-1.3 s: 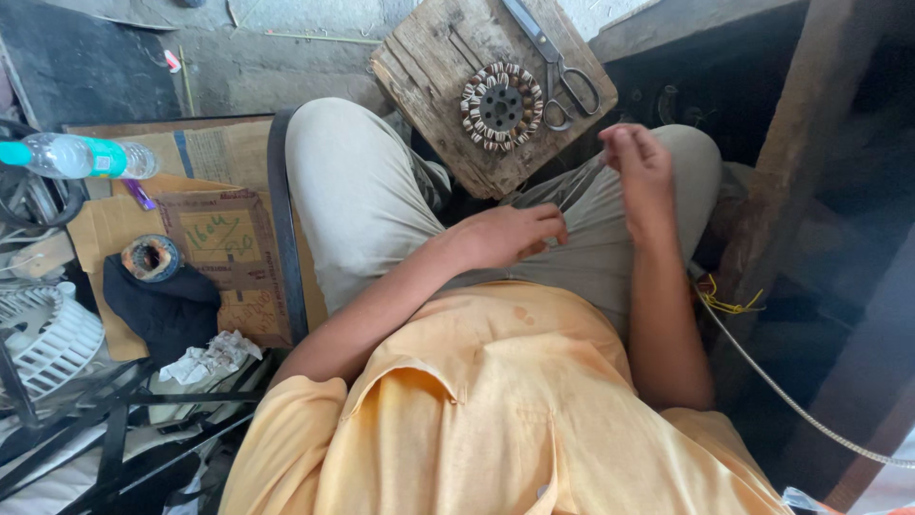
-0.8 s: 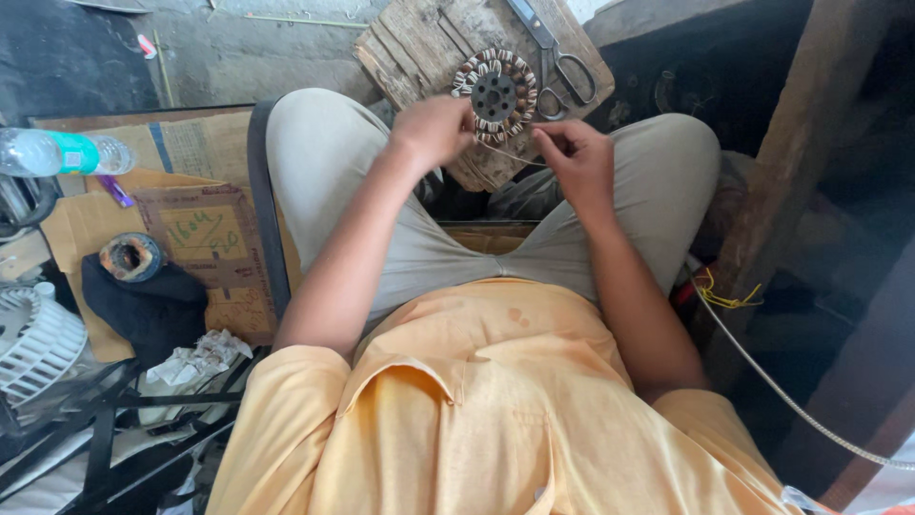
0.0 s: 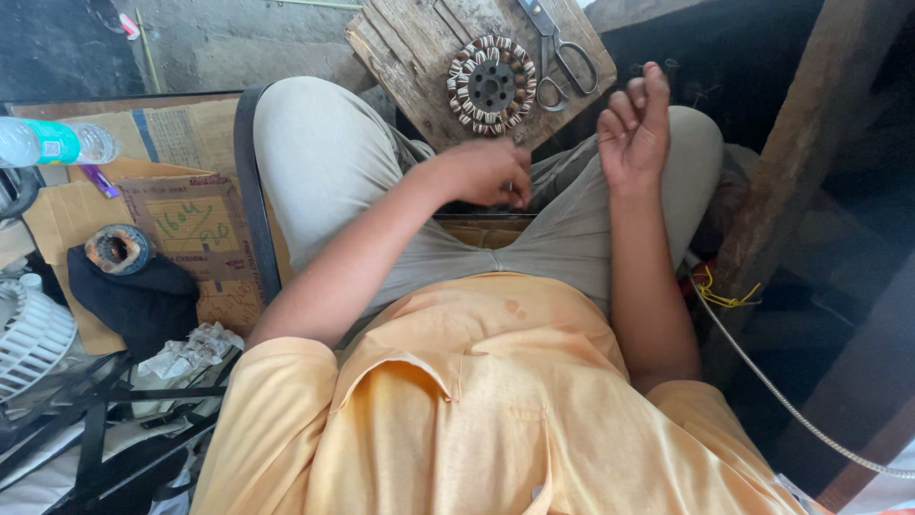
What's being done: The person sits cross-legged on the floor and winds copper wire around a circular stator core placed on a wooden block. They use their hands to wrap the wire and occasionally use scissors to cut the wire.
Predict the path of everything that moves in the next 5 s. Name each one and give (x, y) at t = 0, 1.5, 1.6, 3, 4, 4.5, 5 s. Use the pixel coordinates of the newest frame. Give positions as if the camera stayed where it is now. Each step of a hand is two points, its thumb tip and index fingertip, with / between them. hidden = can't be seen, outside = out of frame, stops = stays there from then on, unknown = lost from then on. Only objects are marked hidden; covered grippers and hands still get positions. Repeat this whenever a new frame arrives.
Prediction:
white binding thread: hidden (510, 128) (510, 127) (509, 123) (440, 66) (254, 88) (444, 52)
left hand: (510, 206)/(517, 203) (491, 108)/(498, 100) stops
right hand: (656, 78)/(650, 74) (518, 143)/(519, 131) (519, 141)/(518, 128) (512, 128)/(526, 128) (522, 132)/(522, 127) (512, 126)/(517, 105) (572, 126)/(558, 150)

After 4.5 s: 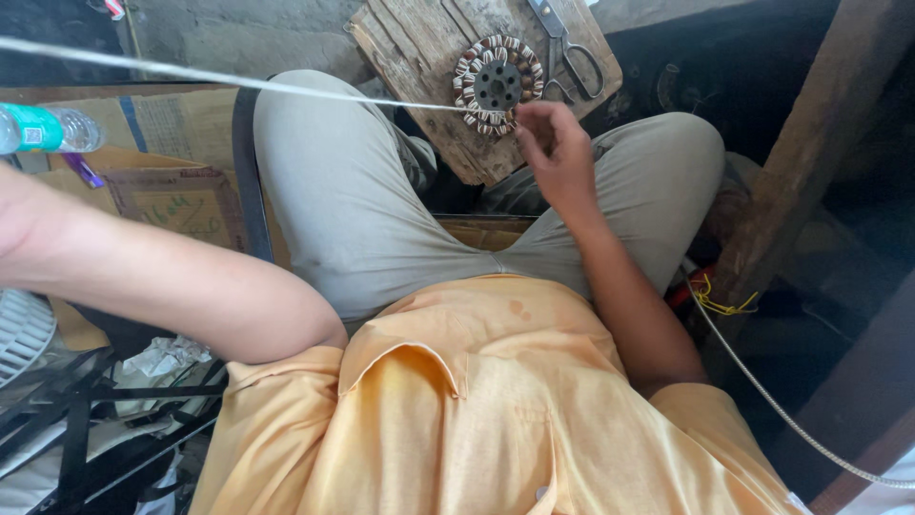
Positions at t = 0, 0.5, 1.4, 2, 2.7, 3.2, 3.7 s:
white binding thread: (250, 83) (452, 53) (518, 157) (545, 107) (530, 120) stops
right hand: (515, 129)/(521, 107) (578, 131)/(562, 155) (564, 101)/(552, 99) (552, 121)/(556, 116) (541, 125)/(544, 124) (545, 124)/(545, 124) (532, 131)/(534, 130)

